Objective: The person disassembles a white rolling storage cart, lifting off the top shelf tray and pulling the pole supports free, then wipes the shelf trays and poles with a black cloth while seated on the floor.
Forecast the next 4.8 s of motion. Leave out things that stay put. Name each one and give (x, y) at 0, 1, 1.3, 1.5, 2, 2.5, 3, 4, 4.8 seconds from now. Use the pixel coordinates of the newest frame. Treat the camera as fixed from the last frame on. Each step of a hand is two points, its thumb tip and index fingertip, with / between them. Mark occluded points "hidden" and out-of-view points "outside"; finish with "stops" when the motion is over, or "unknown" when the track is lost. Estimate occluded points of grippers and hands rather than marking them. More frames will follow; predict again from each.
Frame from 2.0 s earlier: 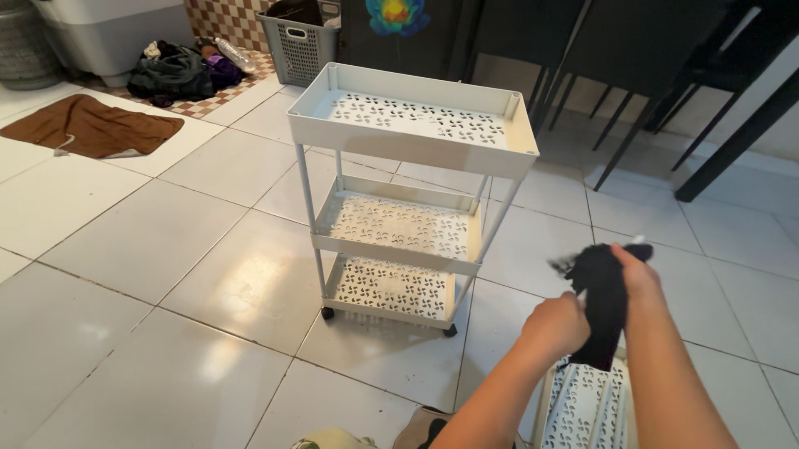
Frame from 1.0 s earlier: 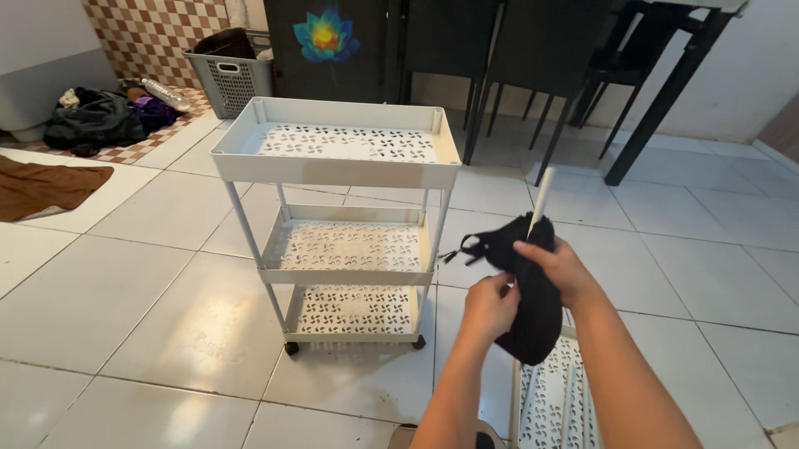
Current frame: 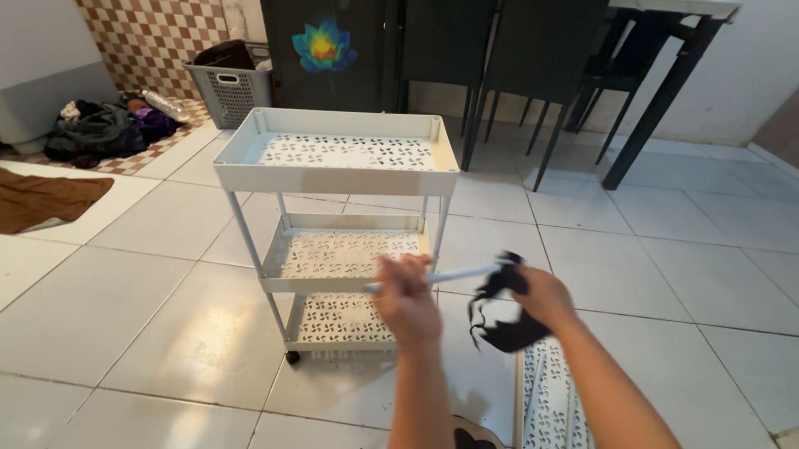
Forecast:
black cloth: (509, 306) (532, 294) (528, 295) (530, 300) (502, 299) (493, 316) (550, 338) (509, 311) (485, 311)
white support pole: (439, 277) (509, 286) (509, 282) (496, 280) (460, 265) (464, 286) (438, 267) (468, 322) (477, 267)
left hand: (376, 259)/(405, 290) (487, 275)/(508, 303) (476, 269)/(496, 300) (455, 261)/(475, 292) (446, 251)/(454, 248) (455, 260)/(466, 265) (435, 259)/(428, 240) (499, 306)/(486, 306) (471, 266)/(472, 282)
right hand: (515, 296)/(517, 269) (550, 242)/(541, 250) (557, 245)/(546, 254) (564, 248)/(557, 254) (478, 294)/(471, 274) (465, 296)/(469, 288) (523, 296)/(529, 297) (522, 262)/(520, 266) (477, 266)/(471, 265)

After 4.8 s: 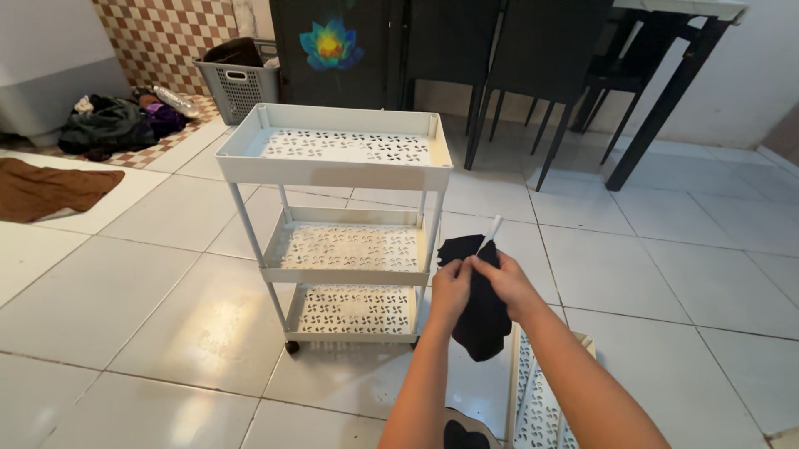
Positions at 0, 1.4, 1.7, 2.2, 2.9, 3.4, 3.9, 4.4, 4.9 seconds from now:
black cloth: (481, 302) (437, 294) (444, 302) (439, 300) (490, 295) (470, 283) (450, 295) (494, 288) (461, 295)
white support pole: (474, 258) (387, 264) (394, 264) (434, 254) (432, 269) (441, 265) (441, 272) (444, 274) (438, 282)
left hand: (469, 257)/(469, 273) (383, 272)/(381, 269) (389, 272)/(387, 269) (425, 267)/(427, 275) (424, 270)/(424, 282) (433, 274)/(434, 278) (436, 275)/(440, 277) (437, 280)/(438, 278) (444, 284)/(449, 277)
right hand: (474, 256)/(469, 255) (451, 245)/(460, 246) (448, 251)/(464, 252) (431, 263)/(433, 247) (519, 244)/(519, 245) (484, 239)/(480, 243) (449, 248)/(449, 246) (524, 238)/(521, 239) (463, 243)/(464, 240)

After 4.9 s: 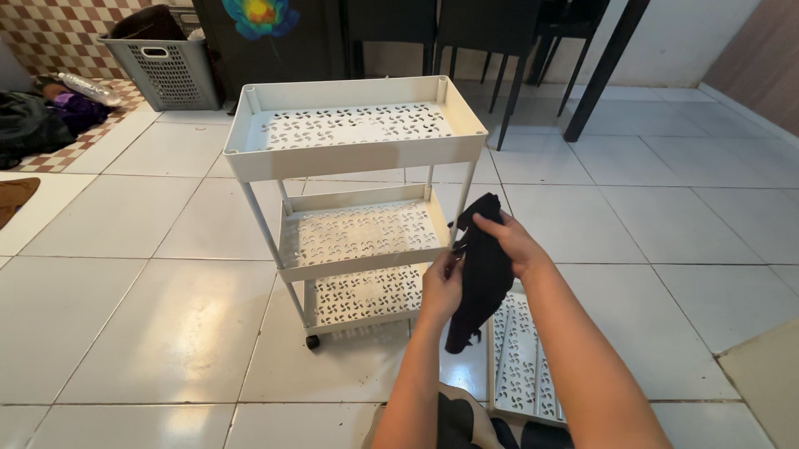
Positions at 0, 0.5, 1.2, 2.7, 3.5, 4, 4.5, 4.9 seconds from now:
black cloth: (481, 269) (512, 253) (462, 280) (504, 303) (490, 263) (517, 243) (455, 238) (440, 267)
white support pole: (456, 259) (460, 250) (451, 218) (409, 261) (475, 252) (476, 253) (461, 226) (472, 265)
left hand: (462, 261)/(464, 253) (459, 259)/(462, 262) (422, 245)/(410, 233) (385, 233)/(379, 210) (466, 264)/(467, 263) (466, 266)/(467, 263) (452, 255)/(453, 246) (473, 266)/(474, 261)
right hand: (478, 218)/(474, 215) (544, 198)/(533, 202) (444, 242)/(438, 229) (473, 267)/(476, 253) (498, 209)/(496, 207) (554, 200)/(561, 198) (453, 234)/(468, 218) (469, 236)/(495, 231)

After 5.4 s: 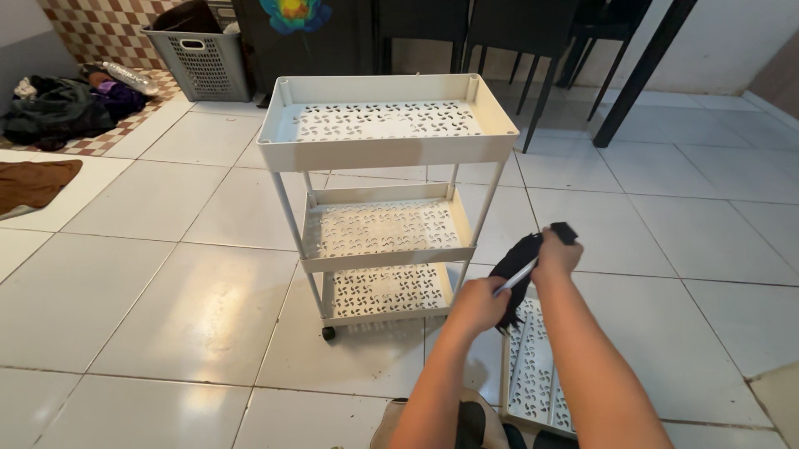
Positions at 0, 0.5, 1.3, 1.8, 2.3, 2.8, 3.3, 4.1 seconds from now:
black cloth: (521, 264) (559, 247) (514, 259) (565, 265) (481, 245) (511, 252) (573, 265) (476, 303)
white support pole: (509, 283) (491, 240) (508, 285) (502, 236) (491, 227) (513, 260) (527, 271) (439, 239)
left hand: (506, 291)/(505, 286) (482, 254)/(484, 246) (511, 280)/(508, 285) (489, 254)/(498, 260) (479, 249)/(487, 264) (509, 263)/(511, 274) (510, 279)/(510, 296) (438, 251)/(435, 256)
right hand: (546, 227)/(565, 234) (596, 211)/(589, 211) (533, 230)/(566, 232) (614, 227)/(614, 228) (502, 219)/(509, 211) (523, 228)/(555, 217) (607, 229)/(638, 247) (452, 259)/(472, 236)

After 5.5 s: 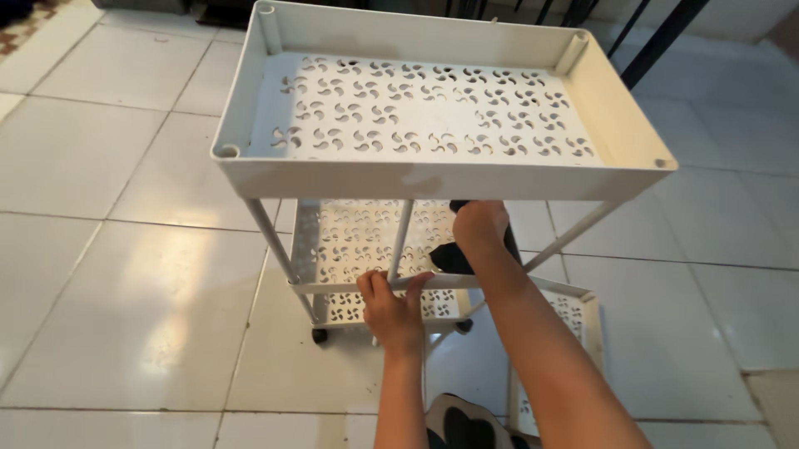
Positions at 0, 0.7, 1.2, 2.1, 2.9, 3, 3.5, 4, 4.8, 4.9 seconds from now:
black cloth: (459, 253) (536, 397) (565, 391) (637, 312) (774, 370) (720, 371) (654, 327) (713, 397) (597, 337) (584, 340)
white support pole: (398, 249) (469, 264) (494, 284) (594, 288) (568, 250) (572, 258) (595, 296) (611, 242) (564, 290) (608, 300)
white three-tier rolling cart: (412, 212) (430, 257) stops
left hand: (431, 273)/(391, 281) (470, 284)/(459, 276) (494, 290)/(499, 286) (605, 303)/(593, 307) (568, 260)/(573, 239) (567, 278)/(570, 252) (564, 308)/(564, 293) (581, 280)/(586, 266) (568, 336)/(555, 327) (577, 324)/(562, 315)
right hand: (466, 213)/(469, 210) (528, 263)/(508, 268) (540, 262)/(559, 234) (675, 216)/(753, 238) (722, 173)/(738, 157) (694, 172)/(708, 159) (781, 207)/(756, 198) (739, 199)/(663, 188) (666, 226)/(646, 231) (658, 242)/(635, 238)

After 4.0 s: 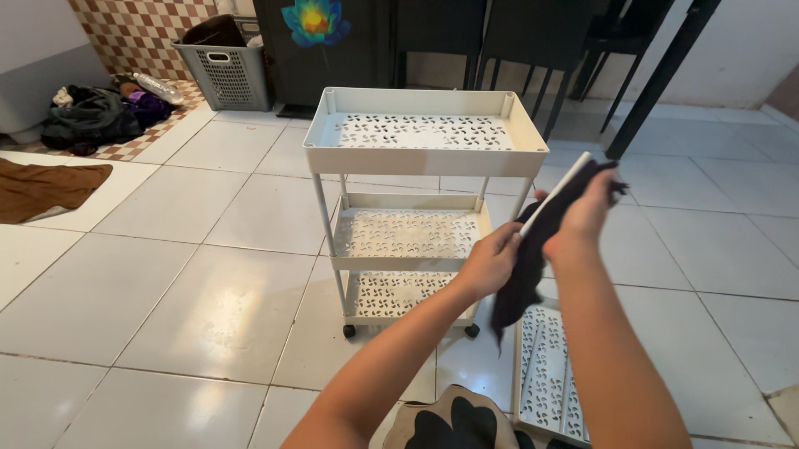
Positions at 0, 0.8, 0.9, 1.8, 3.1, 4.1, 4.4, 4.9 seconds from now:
black cloth: (539, 243) (544, 287) (543, 299) (570, 289) (570, 377) stops
white support pole: (539, 211) (527, 264) (538, 248) (548, 43) (570, 33) (614, 42) (585, 62) (582, 72)
left hand: (518, 235)/(525, 230) (511, 274)/(506, 273) (515, 264)/(510, 264) (550, 83)/(547, 50) (550, 119)/(546, 101) (568, 136)/(565, 127) (543, 178)/(524, 162) (549, 170)/(536, 161)
right hand: (611, 173)/(573, 175) (613, 220)/(602, 228) (615, 236)/(599, 238) (573, 221)/(564, 215) (556, 209)/(576, 189) outside outside outside

